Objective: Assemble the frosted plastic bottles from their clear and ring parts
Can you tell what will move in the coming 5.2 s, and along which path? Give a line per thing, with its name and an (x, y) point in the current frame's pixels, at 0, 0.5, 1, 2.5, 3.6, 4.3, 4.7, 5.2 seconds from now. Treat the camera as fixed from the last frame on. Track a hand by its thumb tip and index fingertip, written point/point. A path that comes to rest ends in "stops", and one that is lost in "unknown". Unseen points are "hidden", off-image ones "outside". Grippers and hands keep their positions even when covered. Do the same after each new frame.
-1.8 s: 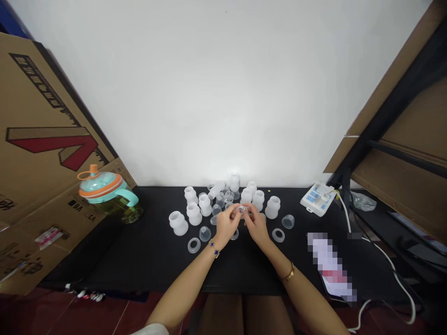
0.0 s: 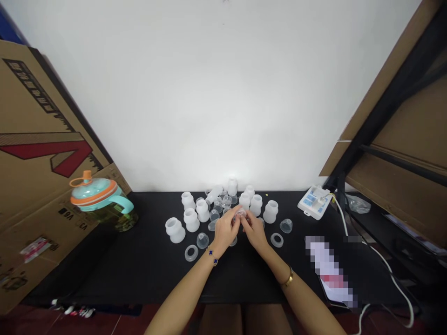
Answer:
left hand: (239, 215)/(242, 205) (238, 214)/(237, 207) (239, 216)/(238, 211) (239, 215)/(237, 210) (240, 214)/(239, 214) stops

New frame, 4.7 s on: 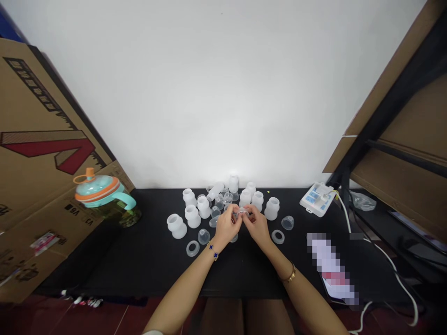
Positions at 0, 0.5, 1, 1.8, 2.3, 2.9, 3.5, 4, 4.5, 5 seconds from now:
left hand: (241, 214)/(240, 211) (240, 211)/(239, 211) (240, 212)/(240, 211) (239, 216)/(239, 213) (235, 214)/(235, 212) (235, 212)/(234, 212) (236, 211)/(238, 208) (238, 212)/(239, 206) (223, 203)/(219, 192) (215, 202)/(213, 192)

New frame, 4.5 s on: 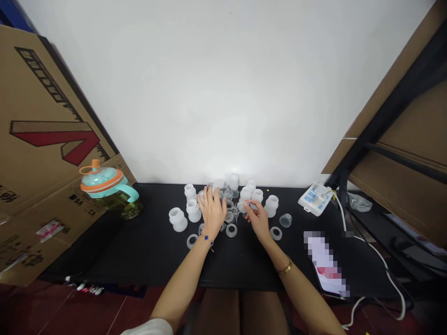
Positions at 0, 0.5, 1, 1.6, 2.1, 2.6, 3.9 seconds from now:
clear nipple with screw ring: (244, 206) (244, 205) (244, 207) (244, 207) (246, 208) (251, 205) (253, 205)
frosted plastic bottle: (203, 199) (204, 199) (204, 199) (217, 195) (226, 203) (235, 216) (240, 218)
left hand: (223, 198)/(220, 188) (216, 198)/(215, 188) (217, 199)/(210, 186) (218, 197)/(215, 185) (228, 199)/(219, 187) (240, 206)/(233, 198) (250, 214)/(244, 207)
right hand: (246, 204)/(245, 204) (245, 205)/(245, 205) (245, 205)/(245, 205) (245, 205)/(246, 206) (248, 204)/(248, 206) (253, 202)/(252, 202) (255, 201)/(255, 201)

